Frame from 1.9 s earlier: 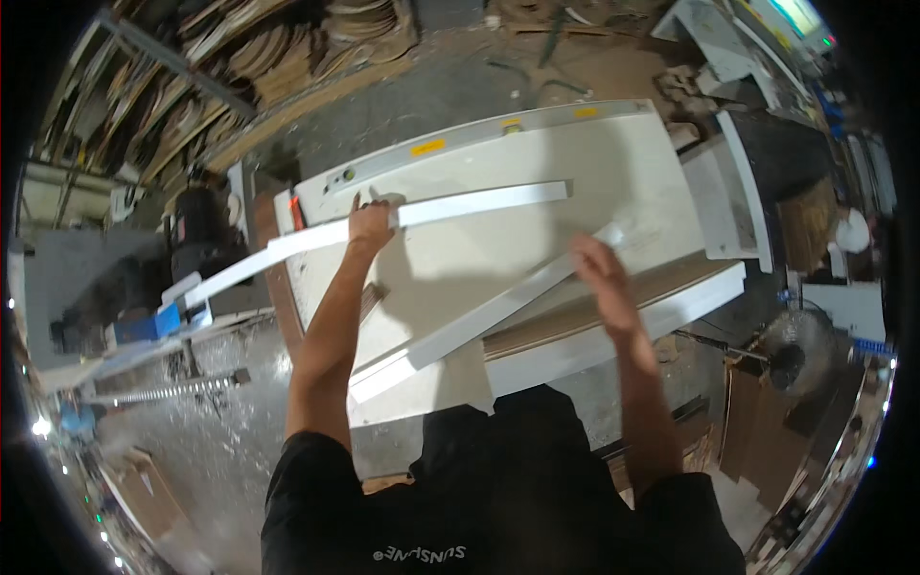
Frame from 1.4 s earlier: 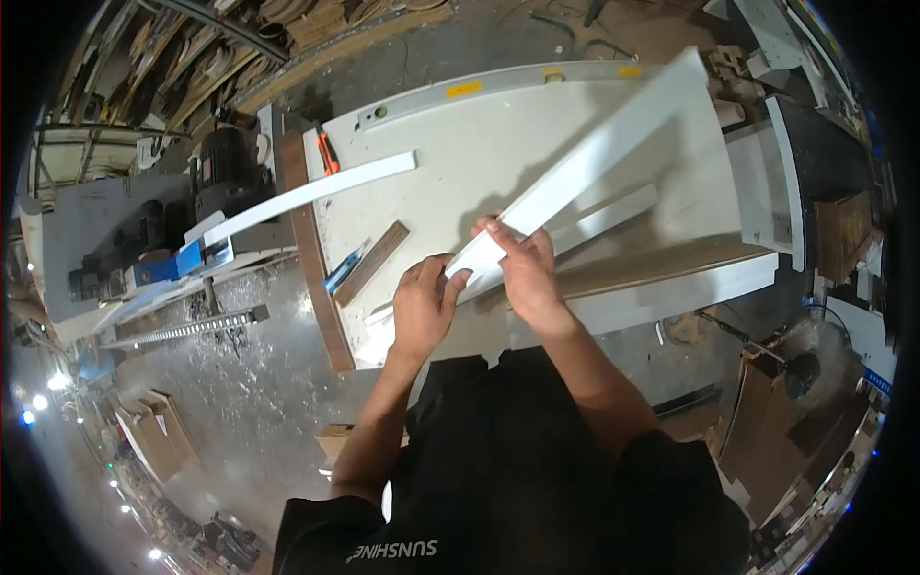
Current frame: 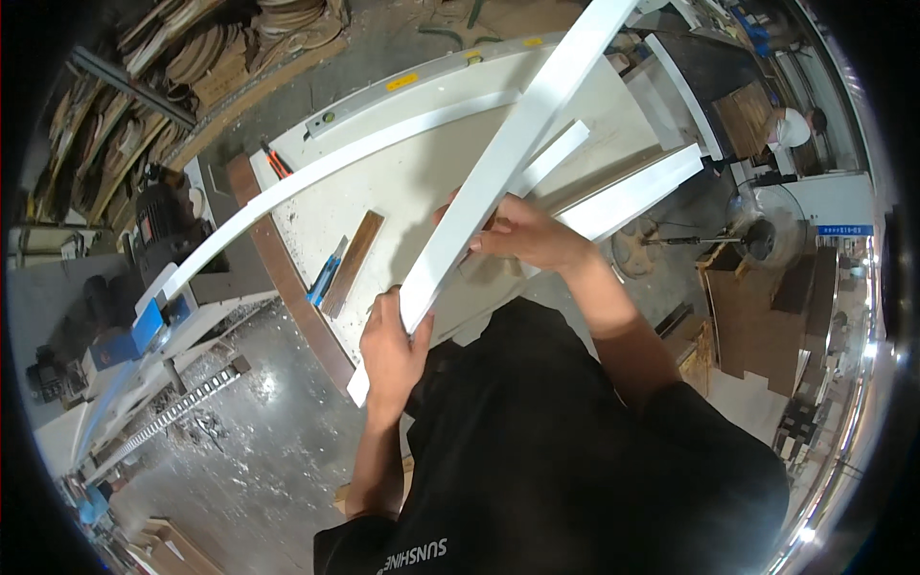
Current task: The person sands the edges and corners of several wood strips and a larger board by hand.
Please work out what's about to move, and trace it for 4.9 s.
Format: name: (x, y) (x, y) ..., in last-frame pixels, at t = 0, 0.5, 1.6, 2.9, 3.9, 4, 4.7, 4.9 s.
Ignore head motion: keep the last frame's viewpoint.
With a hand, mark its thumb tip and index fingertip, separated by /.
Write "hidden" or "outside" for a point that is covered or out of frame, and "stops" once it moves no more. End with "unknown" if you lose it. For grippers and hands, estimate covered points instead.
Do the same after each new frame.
stack of white wood strips: (529, 175) (529, 175) (529, 175) (479, 223) (475, 226) stops
white wood strip: (506, 155) (528, 163) hidden hidden hidden hidden hidden hidden
white wood strip: (385, 138) (385, 138) (403, 130) hidden hidden hidden hidden hidden
left hand: (426, 312)/(399, 289) (444, 280)/(421, 250) (367, 169)/(346, 138) (398, 318)/(377, 290) (373, 306)/(379, 319) (369, 315)/(371, 320) (374, 312)/(369, 318) (374, 320)/(367, 325)
right hand: (475, 233)/(451, 202) (502, 185)/(499, 184) (574, 239)/(573, 237) (567, 155)/(545, 139) (580, 137)/(580, 133) (571, 134)/(568, 131) stops

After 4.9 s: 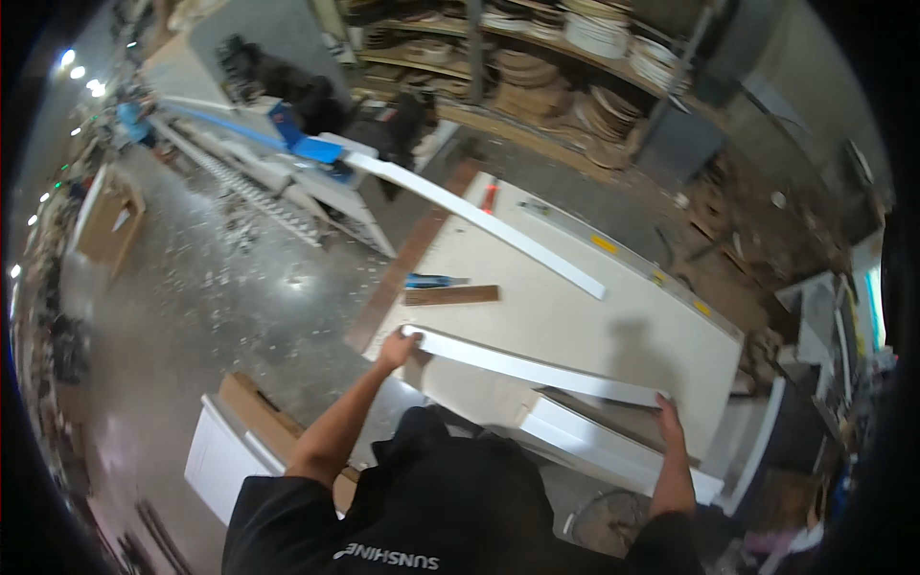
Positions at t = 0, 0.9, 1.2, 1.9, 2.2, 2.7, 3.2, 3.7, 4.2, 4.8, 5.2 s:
white wood strip: (496, 227) (532, 239) (550, 254) (508, 275) (508, 275) (505, 286) (519, 285) (540, 352) hidden hidden hidden
white wood strip: hidden (396, 171) (396, 171) (402, 174) (427, 188) (510, 273) (526, 278) (558, 352) (582, 382) hidden hidden
left hand: (420, 335)/(412, 333) (523, 263)/(527, 228) (538, 265)/(545, 247) (397, 189)/(405, 161) (421, 199)/(434, 183) (535, 300)/(545, 280) (523, 296)/(528, 276) (535, 360)/(540, 337) (531, 381)/(536, 353) (432, 351)/(436, 326) (430, 349)/(441, 321)
right hand: (658, 396)/(662, 393) (660, 439)/(675, 430) (623, 503)/(633, 498) (586, 505)/(594, 499) (560, 491)/(569, 484) (536, 480)/(543, 475) (530, 474)/(537, 470) (599, 420)/(616, 409) (633, 396)/(634, 378) (641, 398)/(640, 384) (652, 404)/(661, 378)

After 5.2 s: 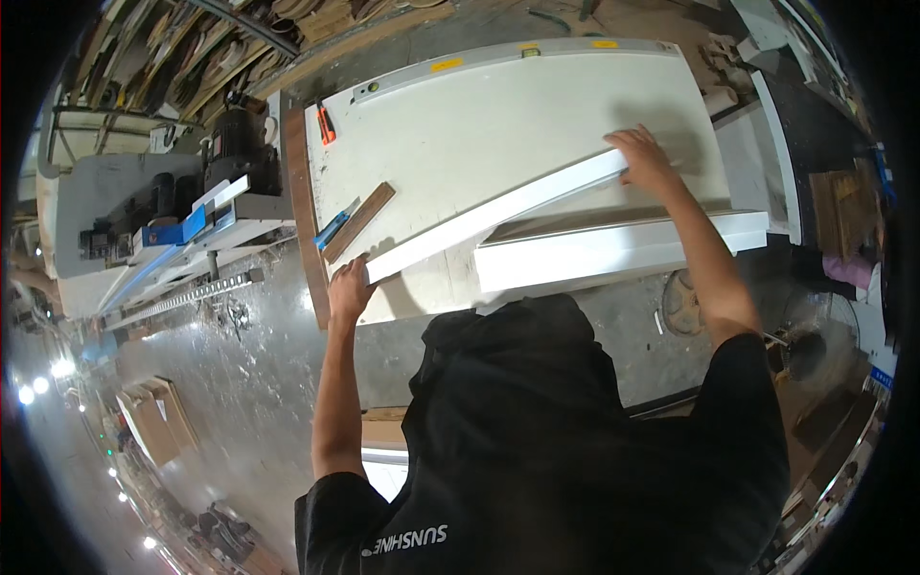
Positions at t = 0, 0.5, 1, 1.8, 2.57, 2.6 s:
stack of white wood strips: (496, 213) (494, 219) (492, 229) (497, 230) (470, 220) (468, 221)
left hand: (378, 282)/(365, 254) (357, 272)/(345, 260) (364, 273)/(373, 261) (371, 291)/(389, 263) (326, 293)/(354, 263) (325, 297)/(353, 266)
right hand: (623, 173)/(609, 141) (472, 290)/(460, 253) (392, 268)/(401, 265) (413, 268)/(416, 263) (458, 224)/(452, 215) (455, 225)/(450, 215)

